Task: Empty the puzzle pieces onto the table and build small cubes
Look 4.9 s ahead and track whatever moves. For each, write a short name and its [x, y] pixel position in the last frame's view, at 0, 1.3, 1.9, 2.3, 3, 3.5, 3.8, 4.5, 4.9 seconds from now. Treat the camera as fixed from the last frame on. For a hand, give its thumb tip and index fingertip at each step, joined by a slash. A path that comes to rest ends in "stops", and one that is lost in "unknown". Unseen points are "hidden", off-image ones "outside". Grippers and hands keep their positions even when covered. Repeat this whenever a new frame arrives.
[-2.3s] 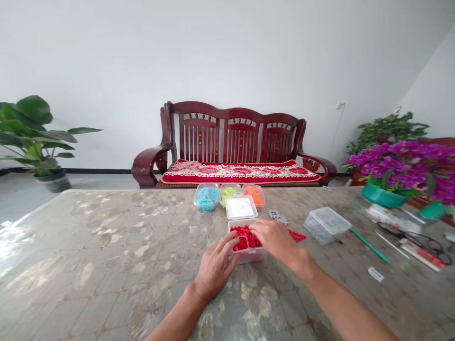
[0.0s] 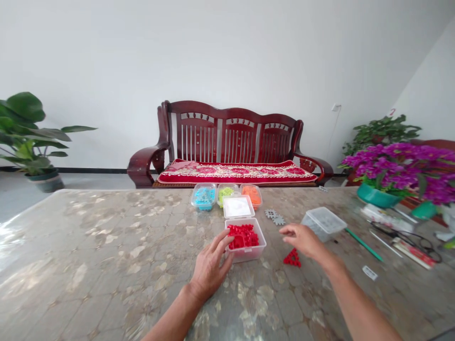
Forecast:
red triangular puzzle piece: [292, 258] [242, 236] hidden hidden hidden hidden hidden hidden hidden
left hand: [228, 253]/[234, 239] [228, 253]/[234, 238] [228, 254]/[234, 239] [228, 252]/[234, 238] [226, 249]/[216, 223] [233, 257]/[237, 237] [244, 251]/[239, 239] [243, 249]/[243, 237] [240, 248]/[243, 238]
right hand: [286, 238]/[279, 232] [251, 239]/[244, 234] [260, 218]/[253, 212] [251, 211]/[245, 210] [265, 216]/[259, 223] [251, 250]/[245, 229] [246, 254]/[244, 228] [252, 248]/[243, 229] [254, 248]/[244, 228]

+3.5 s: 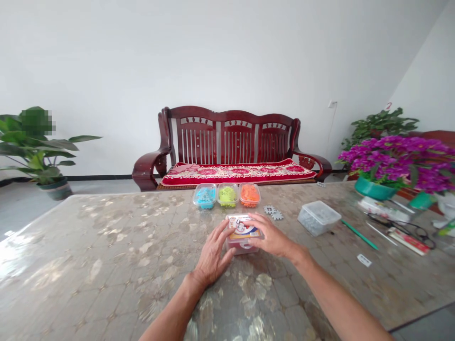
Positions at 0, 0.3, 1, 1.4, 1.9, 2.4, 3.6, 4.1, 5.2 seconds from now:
clear box of red pieces with labeled lid: [242, 235] [242, 233] [242, 235] [241, 234] [243, 235] [244, 234] [246, 232] [264, 214] [277, 200]
gray puzzle pieces: [273, 213] [273, 213] [273, 213] [273, 213] [273, 213] [273, 213] [342, 256] [359, 254] [359, 254]
clear box of gray pieces: [319, 217] [319, 217] [319, 217] [319, 217] [319, 217] [319, 217] [319, 217] [319, 217] [301, 205]
left hand: [232, 248]/[235, 230] [242, 243]/[238, 232] [242, 242]/[241, 231] [239, 241]/[242, 232] [241, 241]/[244, 230] [236, 243]/[231, 217] [240, 250]/[231, 212] [269, 230]/[248, 208] [270, 217]/[267, 202]
right hand: [249, 242]/[243, 224] [244, 245]/[242, 222] [250, 240]/[241, 223] [252, 241]/[242, 222] [250, 238]/[243, 222] [263, 226]/[256, 218] [349, 264]/[339, 251] [321, 232]/[338, 219] unknown

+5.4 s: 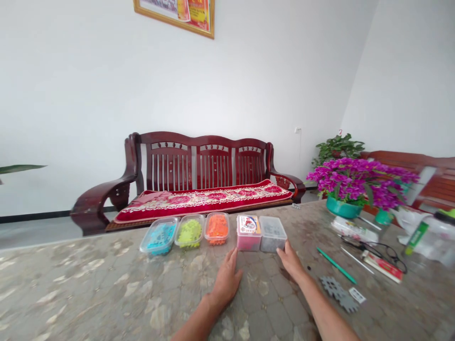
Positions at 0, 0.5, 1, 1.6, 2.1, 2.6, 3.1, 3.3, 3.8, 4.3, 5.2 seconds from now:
left hand: [236, 274]/[237, 248] [223, 336]/[234, 308] outside/[233, 335] [205, 327]/[218, 313] [202, 319]/[215, 314] [203, 314]/[215, 312] [203, 316]/[216, 311] [203, 318]/[217, 311] [200, 304]/[212, 299] [191, 289]/[201, 282] [188, 281]/[192, 268]
right hand: [279, 249]/[279, 234] [275, 259]/[281, 248] [279, 261]/[279, 253] [281, 262]/[280, 255] [281, 263]/[279, 254] [279, 265]/[276, 256] [278, 267]/[275, 258] [275, 267]/[271, 257] [266, 263]/[260, 254] [254, 236]/[255, 223] [235, 248]/[231, 234]

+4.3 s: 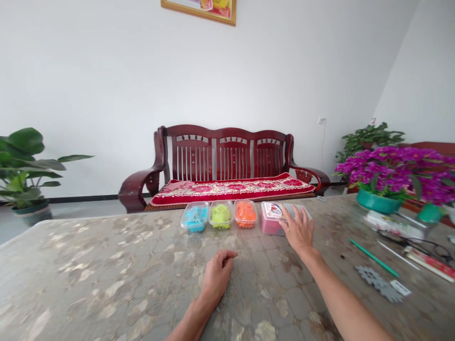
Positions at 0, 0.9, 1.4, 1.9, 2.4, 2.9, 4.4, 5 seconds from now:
clear clamshell container for orange pieces: [245, 214] [245, 214] [245, 214] [249, 229] [241, 241] [232, 245] stops
orange puzzle pieces: [245, 214] [245, 214] [244, 214] [249, 229] [242, 242] [232, 244] stops
left hand: [229, 261]/[236, 257] [225, 255]/[227, 245] [225, 257]/[231, 253] [228, 252]/[232, 247] [226, 246]/[220, 235] [221, 243]/[212, 227] [226, 246]/[215, 229] [226, 249]/[213, 228]
right hand: [284, 221]/[284, 210] [266, 231]/[262, 217] [250, 223]/[245, 215] [256, 240]/[250, 233] [262, 231]/[260, 221] [261, 256]/[248, 244] [250, 244]/[248, 249] [248, 244]/[246, 246]

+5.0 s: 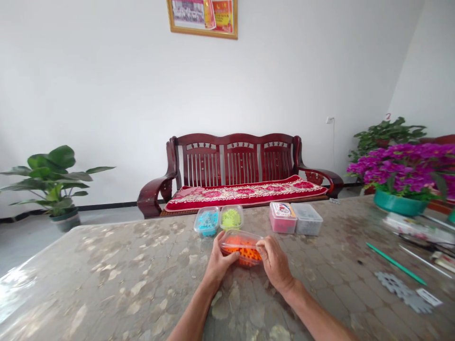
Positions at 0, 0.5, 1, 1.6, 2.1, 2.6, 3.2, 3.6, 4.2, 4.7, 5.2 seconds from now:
clear clamshell container for orange pieces: [242, 249] [243, 249] [246, 252] [237, 238] [246, 245] [241, 231] [227, 231] [234, 244] [239, 246] [304, 263] [357, 281]
orange puzzle pieces: [242, 250] [243, 249] [246, 252] [236, 238] [247, 265] [244, 286] stops
left hand: [238, 252]/[225, 231] [227, 251]/[221, 232] [231, 253]/[227, 233] [219, 228]/[219, 220] [231, 244]/[232, 228] [226, 238]/[230, 224] [211, 233]/[201, 227] [216, 236]/[218, 236] [224, 237]/[222, 231] [252, 245]/[250, 239] [228, 253]/[226, 244]
right hand: [259, 247]/[257, 249] [257, 227]/[256, 228] [265, 230]/[265, 228] [264, 232]/[262, 230] [263, 240]/[260, 235] [267, 238]/[263, 233] [268, 241]/[263, 232] [257, 250]/[245, 250] [267, 234]/[257, 226] [317, 255]/[311, 248] [378, 257]/[366, 256]

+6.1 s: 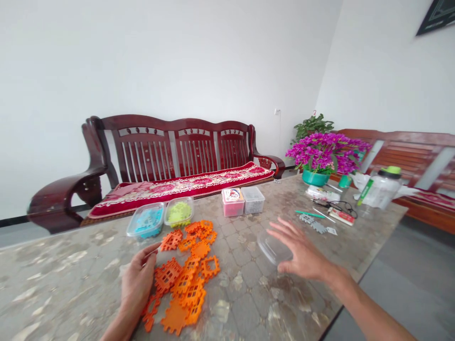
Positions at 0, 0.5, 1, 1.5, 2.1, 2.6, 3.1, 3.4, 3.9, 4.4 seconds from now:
clear clamshell container for orange pieces: [279, 245] [300, 224] stops
clear container of lime green pieces: [179, 212] [179, 212] [179, 212] [179, 212] [186, 214] [165, 235] [170, 243] [173, 244] [175, 245] [169, 245]
left hand: [157, 254]/[159, 247] [153, 255]/[156, 247] [166, 251]/[169, 242] [152, 250]/[154, 244] [157, 251]/[160, 245] [154, 244]/[154, 231] [158, 253]/[159, 234] [159, 253]/[161, 234] [160, 253]/[162, 235] [154, 250]/[156, 236]
right hand: [279, 269]/[270, 232] [293, 234]/[283, 222] [258, 235]/[251, 226] [187, 219]/[189, 209] [194, 211]/[195, 213] [168, 248]/[179, 243] [196, 226]/[203, 225] [195, 229]/[206, 232] [198, 235]/[205, 236] [195, 230]/[198, 226]

